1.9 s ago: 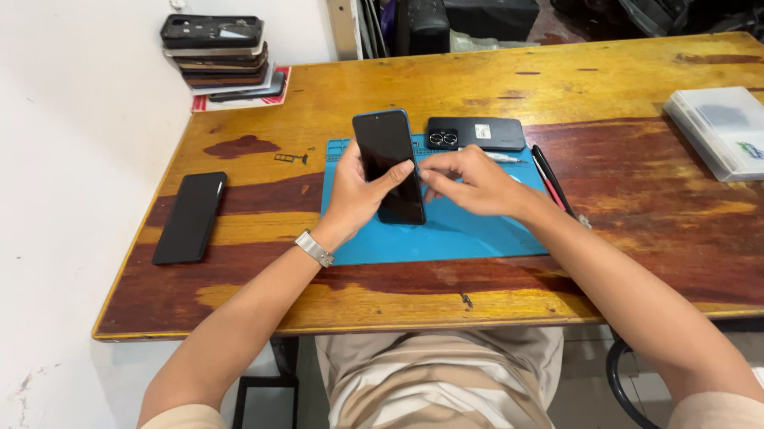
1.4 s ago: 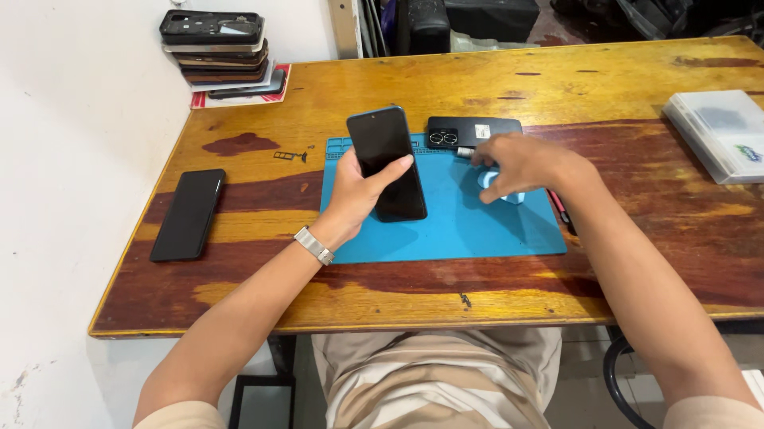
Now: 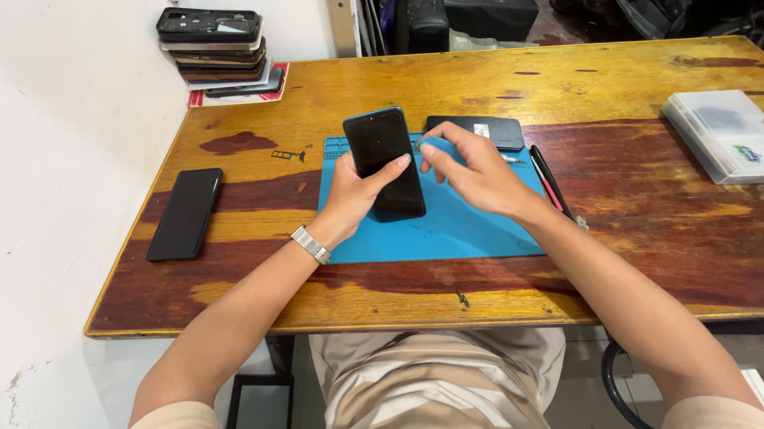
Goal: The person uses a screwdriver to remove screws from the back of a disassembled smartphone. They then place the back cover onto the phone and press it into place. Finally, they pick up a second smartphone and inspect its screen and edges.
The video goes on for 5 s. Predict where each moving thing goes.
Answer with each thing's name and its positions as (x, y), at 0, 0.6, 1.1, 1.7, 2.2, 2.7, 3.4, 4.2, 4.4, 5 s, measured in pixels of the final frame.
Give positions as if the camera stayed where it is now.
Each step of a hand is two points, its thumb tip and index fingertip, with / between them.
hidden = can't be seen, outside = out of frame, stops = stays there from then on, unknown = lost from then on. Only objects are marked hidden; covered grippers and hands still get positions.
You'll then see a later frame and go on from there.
blue plastic pry tool: (438, 149) (435, 157) (432, 157) (431, 157) (429, 157) (429, 160) (433, 161) (428, 160) (428, 160) (423, 175)
left hand: (405, 160)/(402, 152) (400, 156)/(398, 149) (398, 155)/(395, 150) (402, 162)/(401, 160) (397, 157)/(396, 152) (397, 161)/(396, 157) (398, 167)/(396, 164) (395, 165)/(394, 163) (392, 161)/(394, 153) (369, 136)/(396, 133)
right hand: (428, 150)/(420, 152) (419, 163)/(424, 155) (419, 165)/(419, 164) (418, 162)/(420, 162) (414, 165)/(414, 168) (413, 167)/(415, 172) (413, 165)/(417, 173) (410, 160)/(416, 170) (412, 160)/(416, 170) (424, 180)/(426, 158)

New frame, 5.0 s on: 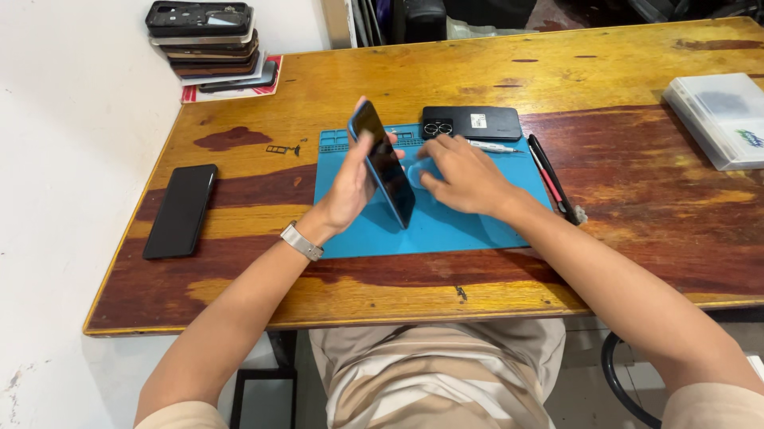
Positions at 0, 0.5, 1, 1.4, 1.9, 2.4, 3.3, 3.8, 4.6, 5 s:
blue-edged smartphone: (383, 164) (397, 174) (396, 175) (401, 176) (401, 177) (401, 179) (398, 179) (398, 180) (398, 177) (395, 172)
left hand: (365, 131)/(392, 127) (369, 158)/(393, 112) (369, 159)/(398, 112) (382, 171)/(400, 119) (384, 173)/(395, 118) (383, 169)/(402, 123) (381, 170)/(389, 120) (381, 169)/(387, 119) (375, 161)/(395, 118) (368, 156)/(396, 121)
right hand: (421, 176)/(423, 153) (399, 178)/(397, 115) (398, 186)/(396, 116) (408, 189)/(393, 125) (408, 187)/(391, 140) (408, 187)/(389, 139) (406, 192)/(387, 140) (405, 193)/(386, 142) (407, 203)/(386, 137) (407, 214)/(388, 129)

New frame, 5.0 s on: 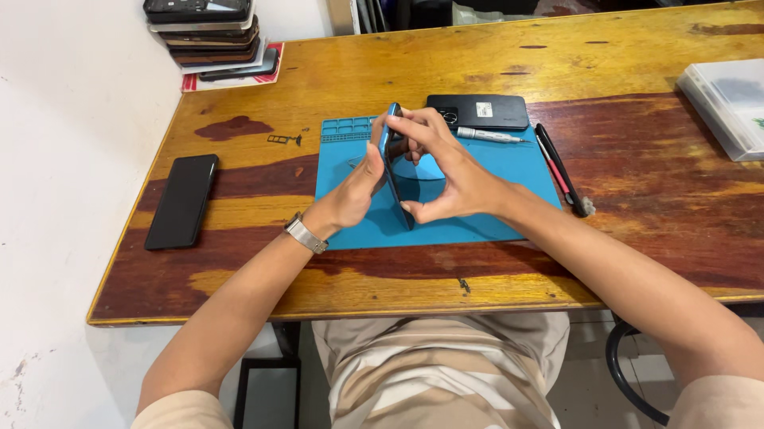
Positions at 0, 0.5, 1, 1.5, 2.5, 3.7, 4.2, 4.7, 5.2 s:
blue-edged smartphone: (395, 166) (388, 164) (387, 165) (391, 167) (390, 167) (387, 166) (385, 166) (382, 163) (380, 160)
blue plastic pry tool: (430, 168) (430, 168) hidden hidden hidden (438, 141) (406, 168) (404, 170) (409, 181)
left hand: (368, 149)/(397, 113) (381, 182)/(414, 148) (366, 172)/(399, 125) (353, 164)/(399, 126) (369, 185)/(403, 131) (345, 161)/(389, 134) (351, 158)/(387, 135) (363, 158)/(383, 127) (356, 146)/(385, 126)
right hand: (408, 208)/(388, 121) (402, 209)/(396, 113) (405, 211)/(393, 116) (410, 213)/(394, 115) (409, 211)/(391, 116) (422, 139)/(434, 129) (400, 171)/(397, 154) (398, 174)/(393, 156) (399, 189)/(406, 185)

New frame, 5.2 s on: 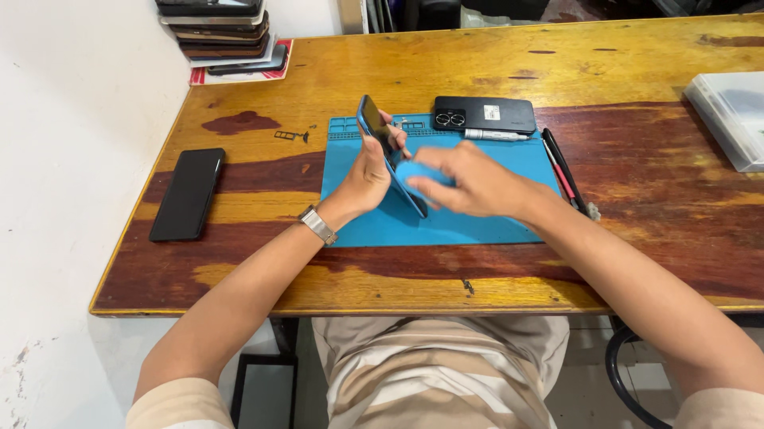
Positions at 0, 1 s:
left hand: (369, 142)/(397, 124) (388, 118)/(391, 128)
right hand: (411, 186)/(417, 182) (416, 208)/(434, 210)

